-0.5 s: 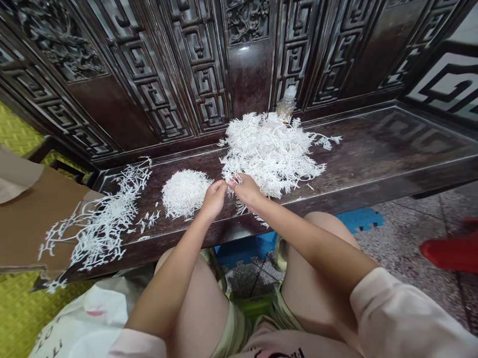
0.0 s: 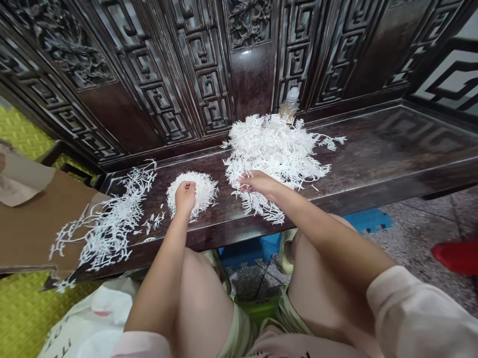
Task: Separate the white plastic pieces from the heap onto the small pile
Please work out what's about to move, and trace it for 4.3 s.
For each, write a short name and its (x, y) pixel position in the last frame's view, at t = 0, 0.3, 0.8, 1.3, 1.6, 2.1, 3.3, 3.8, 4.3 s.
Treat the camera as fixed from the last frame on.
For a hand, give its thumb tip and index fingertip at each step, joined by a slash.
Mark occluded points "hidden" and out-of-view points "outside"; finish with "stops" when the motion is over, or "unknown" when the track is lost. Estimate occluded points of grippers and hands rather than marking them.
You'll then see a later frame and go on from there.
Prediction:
white plastic branched sprig: (258, 204) (257, 205) (255, 207) (254, 211) (253, 213) (252, 200) (259, 208) (255, 206) (260, 206)
left hand: (194, 183)/(195, 185) (198, 185)/(195, 182) (231, 187)/(230, 197) (227, 189)/(224, 196) (227, 188)/(225, 195) (229, 193)/(229, 199) (229, 189)/(228, 199) (234, 193)/(231, 204) (188, 190)/(190, 188)
right hand: (237, 181)/(240, 181) (232, 188)/(235, 187) (231, 188)/(233, 187) (231, 187)/(230, 186) (232, 185)/(230, 186) (245, 169)/(244, 172) (229, 190)/(234, 192) (235, 174)/(241, 180) (230, 189)/(233, 193)

